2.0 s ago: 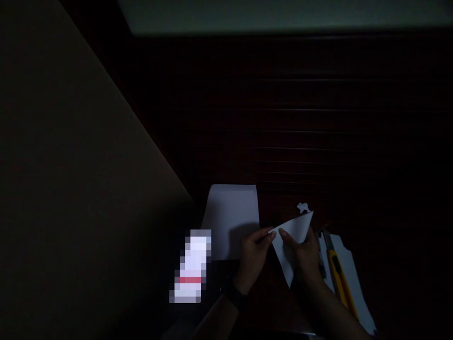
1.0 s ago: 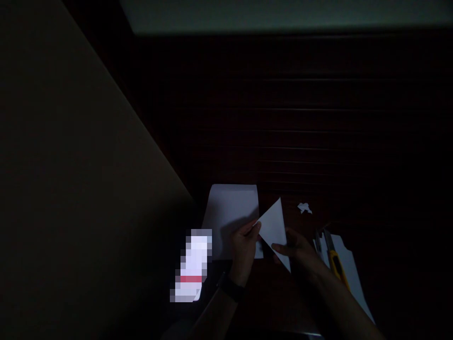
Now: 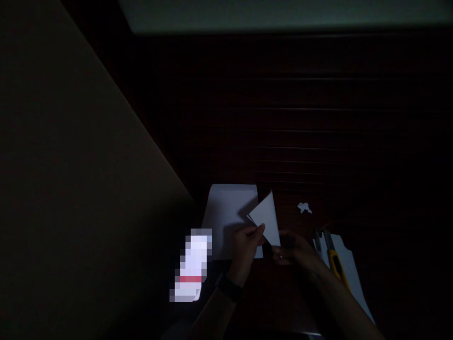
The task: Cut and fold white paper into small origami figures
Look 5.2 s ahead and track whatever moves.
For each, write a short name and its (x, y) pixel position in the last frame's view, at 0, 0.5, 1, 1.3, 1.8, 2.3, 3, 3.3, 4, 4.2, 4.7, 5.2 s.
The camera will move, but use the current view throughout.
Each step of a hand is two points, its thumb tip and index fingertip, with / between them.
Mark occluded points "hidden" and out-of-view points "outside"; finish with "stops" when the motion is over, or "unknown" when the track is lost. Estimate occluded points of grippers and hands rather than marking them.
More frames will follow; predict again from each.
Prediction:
folded white paper: (266, 220) (267, 219) (274, 221) (273, 222) (269, 224) (269, 232) (291, 241) (290, 241) (284, 251) (283, 248) (284, 248) (284, 243)
left hand: (264, 227)/(266, 233) (265, 227)/(266, 230) (268, 231)/(271, 241) (250, 248)/(244, 230) (237, 257)/(230, 236) (256, 234)/(258, 243) (274, 234)/(276, 232) (274, 233)/(274, 223) (272, 233)/(272, 227) (273, 233)/(273, 227) (274, 234)/(274, 228) (270, 229)/(270, 225)
right hand: (276, 247)/(276, 235) (279, 248)/(276, 236) (277, 240)/(276, 226) (274, 241)/(276, 225) (271, 244)/(273, 226) (274, 239)/(273, 226) (284, 229)/(288, 222) (283, 231)/(286, 222) (294, 225)/(295, 224) (292, 226)/(293, 229) (291, 226)/(292, 227) unknown

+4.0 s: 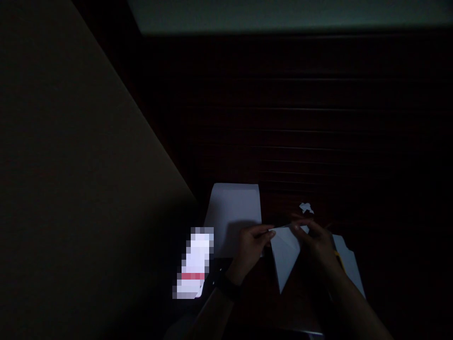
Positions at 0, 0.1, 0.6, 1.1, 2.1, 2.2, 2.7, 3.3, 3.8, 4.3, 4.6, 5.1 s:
folded white paper: (286, 250) (285, 248) (286, 248) (286, 243) (288, 241) (286, 240) (284, 239) (279, 234) (277, 226) (273, 221) (271, 220) (268, 217)
left hand: (274, 232)/(275, 227) (275, 232)/(275, 227) (276, 233)/(276, 228) (272, 229)/(272, 224) (272, 229)/(272, 225) (271, 228)/(271, 224) (269, 227)/(268, 223) (267, 224)/(265, 219) (274, 233)/(275, 241) (271, 229)/(270, 241) (270, 228)/(270, 238) (274, 231)/(272, 245)

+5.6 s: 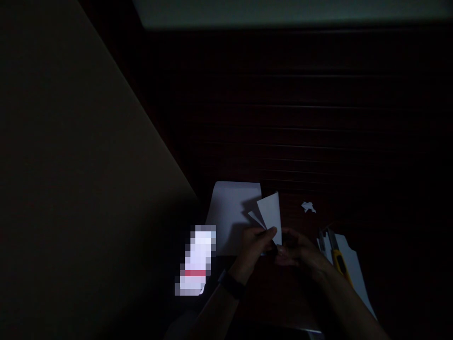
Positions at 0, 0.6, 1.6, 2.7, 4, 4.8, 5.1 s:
folded white paper: (270, 217) (263, 218) (285, 241) (288, 241) (269, 223) (267, 221) (278, 228)
left hand: (275, 229)/(275, 240) (268, 225)/(276, 226) (292, 246)/(293, 233) (277, 229)/(276, 222) (258, 218)/(255, 213) (255, 216)/(252, 212) (263, 220)/(262, 215)
right hand: (281, 249)/(278, 231) (279, 254)/(277, 226) (293, 230)/(290, 217) (290, 231)/(293, 220) (282, 248)/(281, 232) (281, 262)/(278, 240) (282, 242)/(279, 227)

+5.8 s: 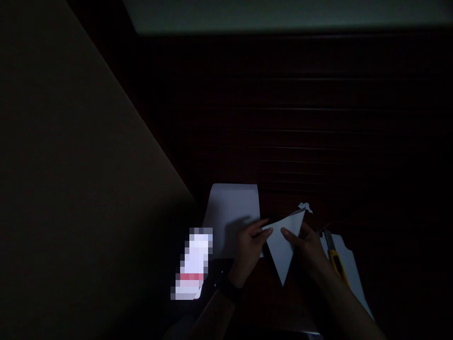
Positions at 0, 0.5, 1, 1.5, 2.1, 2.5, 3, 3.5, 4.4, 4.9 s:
folded white paper: (283, 242) (285, 240) (285, 241) (286, 246) (283, 248) (284, 247) (284, 245) (282, 240) (286, 250) (286, 253)
left hand: (272, 229)/(269, 221) (271, 230)/(272, 224) (273, 233)/(273, 227) (274, 235)/(274, 228) (272, 233)/(273, 228) (272, 233)/(274, 227) (272, 233)/(274, 228) (269, 230)/(270, 225) (272, 234)/(273, 229) (273, 235)/(273, 230)
right hand: (286, 230)/(287, 221) (290, 229)/(292, 220) (301, 224)/(304, 225) (310, 221)/(315, 222) (303, 222)/(305, 226) (305, 221)/(310, 230) (309, 220)/(318, 229) (288, 229)/(287, 230) unknown

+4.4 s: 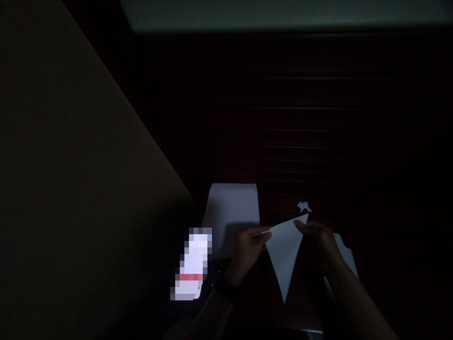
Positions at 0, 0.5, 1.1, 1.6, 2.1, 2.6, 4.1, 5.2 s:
folded white paper: (285, 249) (286, 252) (281, 240) (278, 233) (275, 230) (272, 227) (244, 210) (281, 235)
left hand: (272, 233)/(272, 228) (272, 235)/(272, 229) (267, 228)/(268, 223) (264, 226)/(264, 221) (260, 222)/(257, 217) (278, 232)/(281, 225) (255, 219)/(258, 211) (289, 252)/(287, 249)

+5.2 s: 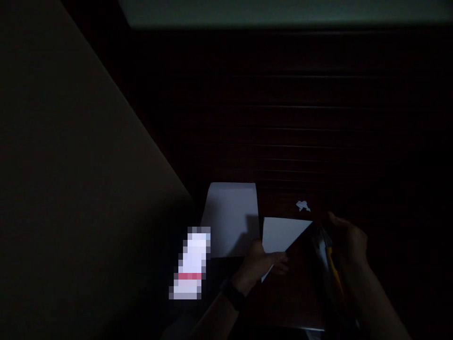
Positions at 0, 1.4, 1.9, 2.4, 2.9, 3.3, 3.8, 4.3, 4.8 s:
folded white paper: (280, 235) (293, 215) (288, 218) (278, 228) (274, 224) (283, 231) (284, 230) (278, 230) (280, 242)
left hand: (288, 253)/(286, 249) (278, 243)/(280, 244) (273, 235)/(270, 225) (281, 250)/(279, 242) (276, 239)/(277, 238) (268, 228)/(283, 231) (280, 241)/(277, 224) (258, 222)/(262, 224) (268, 232)/(272, 231)

